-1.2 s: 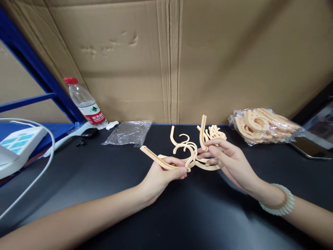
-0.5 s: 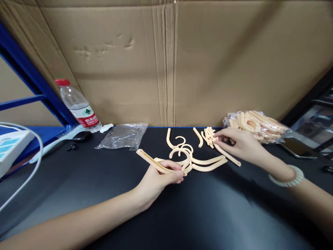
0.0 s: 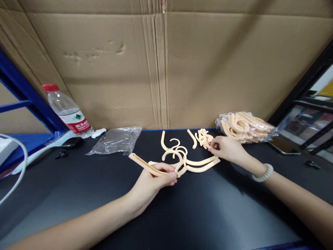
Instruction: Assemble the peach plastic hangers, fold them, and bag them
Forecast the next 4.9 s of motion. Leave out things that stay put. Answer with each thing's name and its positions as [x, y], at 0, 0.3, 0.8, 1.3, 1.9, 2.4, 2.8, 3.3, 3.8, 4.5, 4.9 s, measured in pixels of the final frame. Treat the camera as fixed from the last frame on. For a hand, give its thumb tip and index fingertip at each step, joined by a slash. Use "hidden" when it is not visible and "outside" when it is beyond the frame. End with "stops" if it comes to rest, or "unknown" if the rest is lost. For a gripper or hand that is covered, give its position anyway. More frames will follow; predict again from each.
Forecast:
peach plastic hanger with hook: [159, 173] [160, 173] [161, 172] [161, 174] [163, 176] [164, 177] [165, 177] [166, 178] [167, 178] [167, 179] [167, 176]
peach curved hanger arm: [213, 146] [213, 135] [193, 151] [197, 152] [203, 161] [194, 156] [194, 156] [197, 157] stops
left hand: [179, 176]/[175, 174] [178, 175]/[174, 173] [180, 175]/[176, 173] [181, 178]/[177, 175] [181, 180]/[179, 178] [182, 182]/[180, 180] [182, 185]/[182, 183] [183, 185]/[183, 182] [184, 186]/[184, 182] [183, 186]/[184, 182] [182, 176]/[181, 176]
right hand: [210, 146]/[215, 150] [212, 141]/[212, 142] [206, 151]/[195, 152] [188, 169]/[189, 147] [185, 175]/[181, 172] [185, 176]/[182, 167] [185, 177]/[182, 169] [185, 178]/[185, 173] [185, 179]/[183, 174] [184, 181]/[184, 177] [183, 177]/[183, 173]

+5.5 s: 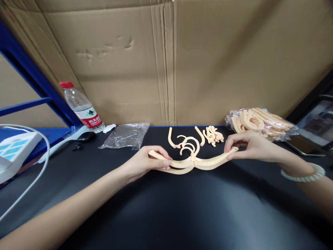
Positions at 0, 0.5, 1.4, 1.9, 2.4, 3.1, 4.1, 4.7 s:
peach plastic hanger with hook: [183, 164] [185, 174] [183, 165] stops
peach curved hanger arm: [214, 162] [212, 171] [211, 166] stops
peach curved hanger arm: [170, 138] [170, 138] [170, 138] [163, 135] [168, 146] [175, 160] [170, 163] [171, 168]
peach hanger hook: [182, 139] [182, 139] [182, 139] [176, 132] [195, 137] [202, 155] [198, 155] [195, 155]
left hand: [172, 165]/[169, 162] [170, 175]/[171, 176] [170, 144]/[169, 142] [168, 131]/[166, 128] [173, 142]/[171, 148] [191, 169]/[182, 163] [184, 168]/[181, 166] [186, 172]/[185, 170]
right hand: [226, 158]/[227, 155] [220, 167]/[224, 165] [199, 136]/[199, 139] [176, 126]/[178, 127] [199, 135]/[203, 134] [194, 165]/[193, 161] [194, 170]/[192, 168] [193, 171]/[192, 170]

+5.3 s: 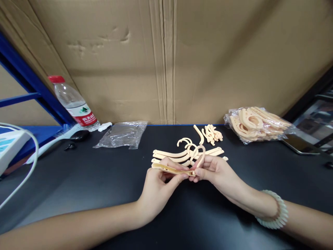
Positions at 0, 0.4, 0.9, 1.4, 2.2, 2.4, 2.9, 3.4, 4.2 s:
peach curved hanger arm: [171, 169] [169, 160] [171, 159] [167, 157] [165, 155] [164, 156] [165, 160] [165, 157] [171, 163]
peach hanger hook: [200, 156] [199, 156] [193, 158] [190, 154] [187, 156] [183, 151] [183, 162] [183, 154] [191, 149]
peach curved hanger arm: [200, 134] [200, 134] [200, 134] [200, 133] [204, 130] [208, 140] [200, 149] [200, 151] [215, 161]
left hand: [187, 173]/[186, 172] [185, 166]/[180, 162] [194, 177]/[186, 170] [190, 171]/[185, 167] [190, 169]/[184, 165] [189, 168]/[185, 165] [192, 175]/[188, 173] [189, 168]/[185, 168] [172, 168]/[173, 162]
right hand: [191, 171]/[194, 171] [192, 169]/[191, 171] [196, 157]/[195, 162] [201, 139]/[198, 144] [204, 147]/[202, 142] [198, 156]/[195, 154] [192, 170]/[190, 168] [189, 173]/[192, 171] [218, 162]/[220, 157]

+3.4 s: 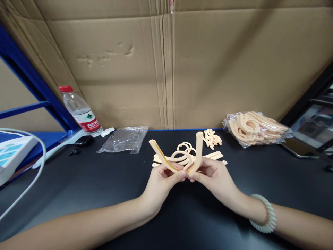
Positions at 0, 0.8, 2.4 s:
peach plastic hanger with hook: [174, 164] [174, 164] [179, 158]
peach curved hanger arm: [165, 160] [172, 166] [176, 163]
peach hanger hook: [183, 158] [191, 152] [189, 147]
peach curved hanger arm: [198, 155] [214, 165] [197, 165]
left hand: [188, 171]/[184, 172] [173, 171]/[173, 165] [172, 164]/[179, 156]
right hand: [188, 176]/[191, 174] [216, 166]/[218, 161] [199, 167]/[190, 158]

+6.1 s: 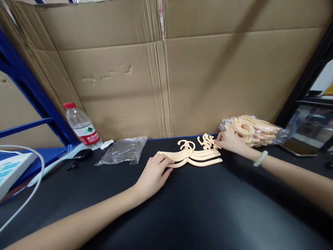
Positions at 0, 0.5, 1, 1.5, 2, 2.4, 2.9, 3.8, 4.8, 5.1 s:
peach curved hanger arm: [176, 165] [175, 164] [169, 160] [168, 161] [169, 161] [169, 161] [168, 160] [163, 156] [164, 184] [164, 184]
peach hanger hook: [188, 149] [189, 145] [178, 137] [176, 144] [176, 145] [176, 144] [174, 141] [171, 135] [186, 165] [186, 165]
peach curved hanger arm: [206, 163] [206, 172] [200, 160] [198, 160] [199, 161] [199, 160] [197, 161] [195, 151] [206, 179] [206, 179]
small peach hanger clip: [215, 142] [216, 133] [223, 144] [221, 144] [217, 148] [217, 147] [219, 146] [228, 146] [233, 170] [233, 170]
left hand: [170, 168]/[175, 166] [171, 166]/[173, 168] [169, 163]/[174, 162] [167, 164]/[170, 163] [167, 164]/[170, 163] [167, 163]/[170, 163] [166, 163]/[170, 163] [164, 160]/[167, 156] [164, 163]/[166, 161] [166, 162]/[167, 161]
right hand: [217, 141]/[219, 144] [216, 145]/[221, 143] [214, 154]/[215, 153] [215, 151]/[215, 155] [213, 156]/[210, 158] [213, 157]/[213, 159] [213, 158]/[216, 160] [225, 147]/[222, 146] [227, 150]/[224, 148] [224, 148]/[215, 143]

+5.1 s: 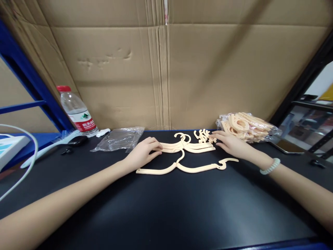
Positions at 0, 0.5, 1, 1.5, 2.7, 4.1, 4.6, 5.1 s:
peach plastic hanger with hook: [176, 149] [174, 145] [173, 139] [174, 138] [171, 139] [172, 140] [171, 137] [173, 159]
peach curved hanger arm: [199, 151] [196, 148] [193, 144] [199, 145] [197, 145] [196, 146] [195, 143] [202, 155]
small peach hanger clip: hidden [210, 138] [216, 129] [217, 136] [218, 136] [218, 136] [221, 133] [230, 138]
left hand: [161, 151]/[162, 151] [162, 148]/[162, 150] [159, 144]/[159, 146] [159, 146]/[156, 147] [156, 146]/[152, 146] [156, 147]/[152, 147] [156, 145]/[154, 144] [154, 164]/[150, 168]
right hand: [217, 141]/[209, 137] [211, 139]/[206, 140] [218, 131]/[212, 129] [218, 133]/[215, 132] [212, 141]/[213, 144] [211, 144]/[214, 145] [211, 141]/[212, 139] [226, 136]/[227, 137]

